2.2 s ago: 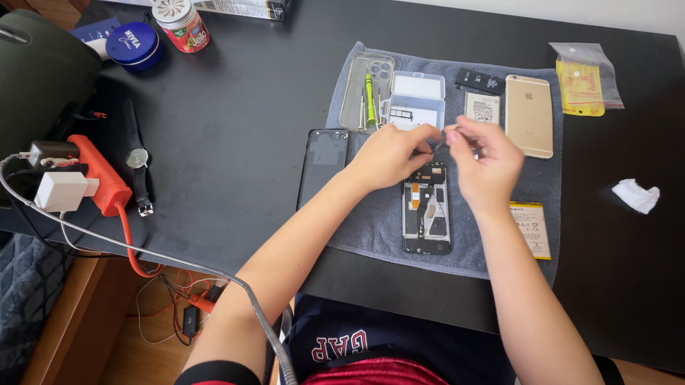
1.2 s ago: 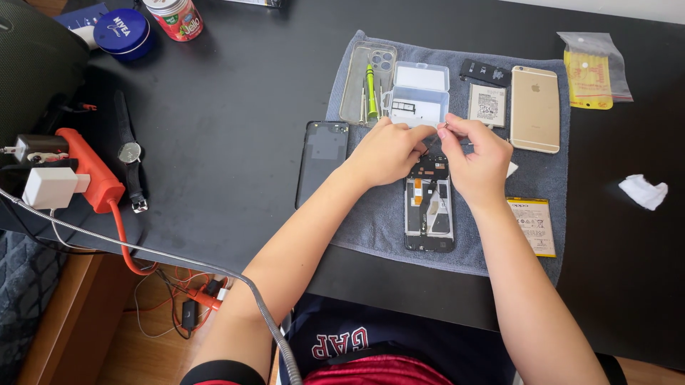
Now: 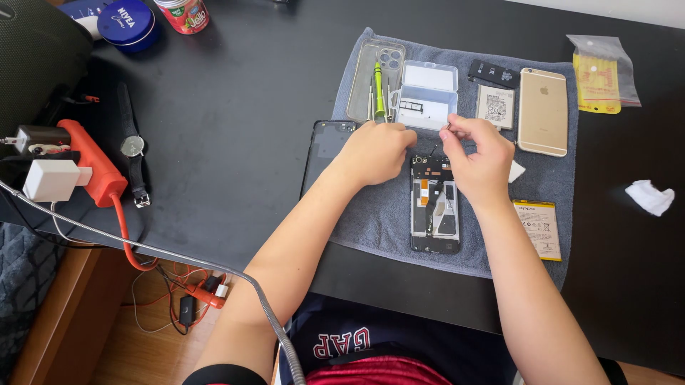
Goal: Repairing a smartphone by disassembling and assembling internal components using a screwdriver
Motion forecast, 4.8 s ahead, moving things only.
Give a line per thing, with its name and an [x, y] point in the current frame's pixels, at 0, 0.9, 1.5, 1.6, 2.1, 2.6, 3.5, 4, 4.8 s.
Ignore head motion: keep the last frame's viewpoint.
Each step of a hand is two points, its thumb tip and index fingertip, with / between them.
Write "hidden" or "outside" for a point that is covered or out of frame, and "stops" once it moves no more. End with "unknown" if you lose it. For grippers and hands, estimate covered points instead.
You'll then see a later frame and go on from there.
small silver precision screwdriver: [441, 136] [441, 136] [440, 136] [440, 136] [440, 135] [440, 136] [441, 135] [441, 135] [468, 130]
left hand: [401, 150]/[408, 149] [401, 150]/[408, 150] [401, 152]/[408, 151] [401, 152]/[407, 151] [401, 151]/[407, 150] [400, 151]/[407, 150] [399, 151]/[407, 150] [401, 151]/[407, 149] [401, 99]/[403, 98]
right hand: [447, 131]/[450, 118] [447, 128]/[450, 118] [445, 130]/[446, 122] [446, 130]/[448, 121] [446, 129]/[447, 121] [448, 129]/[450, 120] [447, 127]/[449, 120] [447, 130]/[449, 117] [471, 122]/[479, 108]

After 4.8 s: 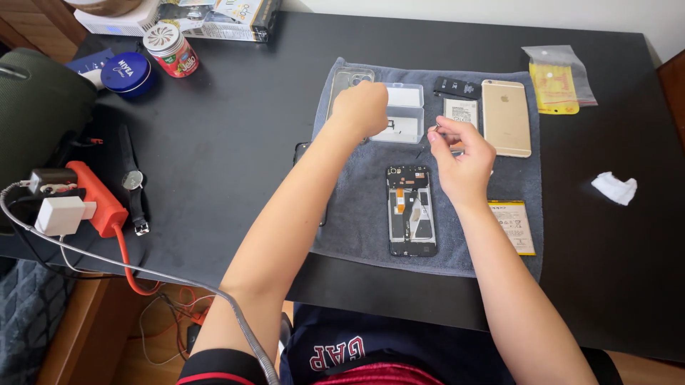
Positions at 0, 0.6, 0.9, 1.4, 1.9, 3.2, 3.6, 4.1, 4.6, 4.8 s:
small silver precision screwdriver: [429, 139] [436, 134] [438, 133] [440, 133] stops
left hand: [374, 116]/[375, 116] [379, 113]/[382, 115] [382, 114]/[382, 117] [383, 113]/[382, 115] [381, 111]/[379, 112] [390, 117]/[393, 119] [392, 121]/[397, 120] [381, 112]/[384, 114] [384, 116]/[385, 118] [385, 119]/[386, 120]
right hand: [431, 132]/[436, 119] [438, 129]/[443, 116] [439, 128]/[445, 115] stops

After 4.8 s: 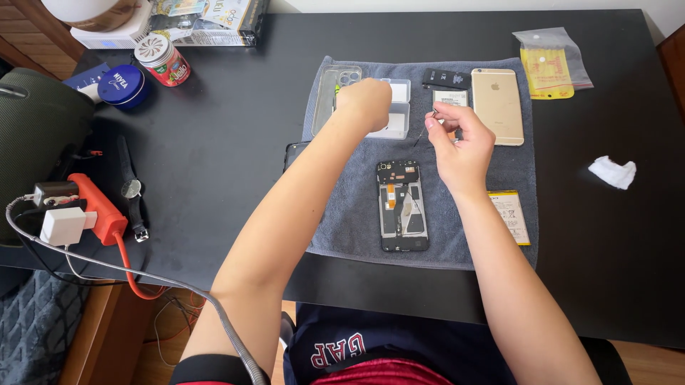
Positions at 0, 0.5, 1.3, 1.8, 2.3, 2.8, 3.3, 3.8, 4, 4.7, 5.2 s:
left hand: [373, 114]/[376, 115] [371, 115]/[373, 115] [377, 111]/[382, 110] [383, 113]/[386, 110] [379, 158]/[379, 153] [389, 155]/[391, 148] [392, 153]/[395, 147] [394, 152]/[397, 147] [395, 151]/[397, 146] stops
right hand: [429, 117]/[433, 105] [429, 118]/[434, 106] [430, 118]/[435, 106] [434, 116]/[440, 103] [429, 118]/[437, 105] [427, 122]/[440, 107] [426, 120]/[439, 108] [428, 118]/[442, 106] [430, 119]/[444, 106] [438, 120]/[453, 110] [435, 122]/[450, 113]

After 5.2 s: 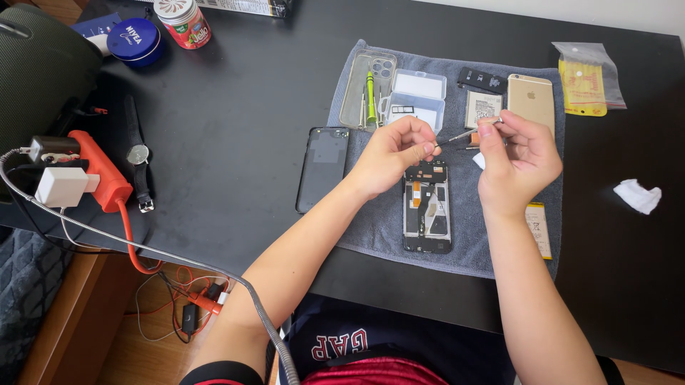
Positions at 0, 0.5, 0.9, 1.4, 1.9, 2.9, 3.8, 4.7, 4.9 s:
small silver precision screwdriver: [471, 132] [462, 142] [448, 146] [443, 153] [442, 155] stops
left hand: [433, 146]/[435, 139] [439, 167]/[444, 155] [430, 175]/[441, 155] [427, 179]/[436, 162] [424, 175]/[436, 159] [395, 157]/[404, 154] [412, 183]/[415, 158] stops
right hand: [484, 125]/[502, 117] [466, 128]/[485, 117] [449, 137]/[457, 128] [446, 152]/[447, 145] [444, 155]/[444, 148] [443, 157]/[443, 149] stops

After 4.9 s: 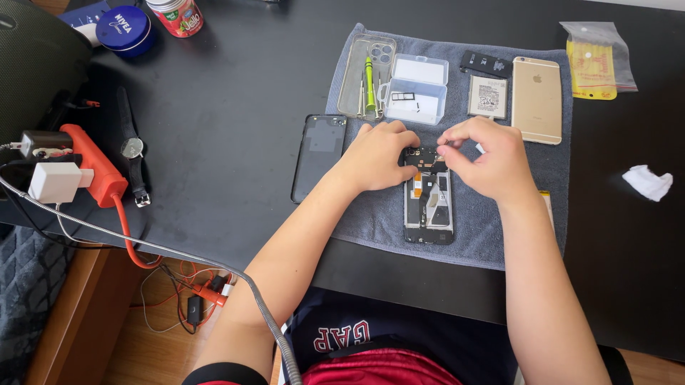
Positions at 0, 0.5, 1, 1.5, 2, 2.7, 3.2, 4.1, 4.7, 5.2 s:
small silver precision screwdriver: [442, 148] [441, 147] [441, 146] [442, 146] [455, 130] [482, 125] [484, 125] [490, 124] stops
opened black smartphone with exposed internals: [429, 196] [428, 196] [429, 195] [428, 196] [428, 195] [437, 193] [416, 178] [422, 181] stops
left hand: [413, 170]/[415, 148] [412, 171]/[415, 148] [414, 171]/[415, 148] [414, 170]/[415, 148] [420, 171]/[423, 145] [417, 215]/[440, 156] [416, 197]/[403, 154] [388, 85]/[397, 95] [393, 89]/[399, 97] [405, 91]/[409, 96]
right hand: [441, 146]/[444, 141] [443, 146]/[444, 140] [446, 146]/[445, 136] [446, 145]/[444, 134] [456, 128]/[464, 112] [488, 110]/[501, 99] [491, 108]/[504, 97] [498, 107]/[511, 95] stops

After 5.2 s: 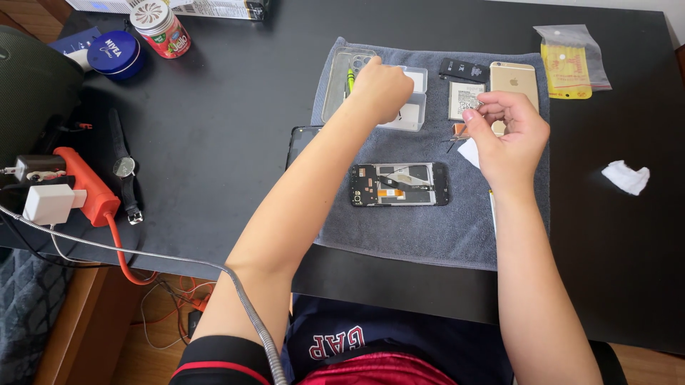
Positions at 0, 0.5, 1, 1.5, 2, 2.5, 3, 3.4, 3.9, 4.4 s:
small silver precision screwdriver: [463, 128] [464, 128] [465, 123] [462, 121] [461, 123] [447, 135] [444, 139] [443, 142] [442, 142] [438, 147]
left hand: [386, 100]/[390, 104] [398, 101]/[395, 96] [429, 145]/[430, 138] [431, 145]/[436, 137] [433, 148]/[441, 130] [433, 156]/[445, 135] [430, 160]/[438, 146] [430, 160]/[434, 151] [422, 165]/[432, 151] [414, 164]/[419, 158]
right hand: [469, 112]/[480, 100] [469, 111]/[480, 100] [472, 105]/[487, 92] [471, 106]/[487, 94] [468, 106]/[485, 95] [452, 118]/[462, 109] [450, 132]/[452, 125] [447, 136]/[450, 129] stops

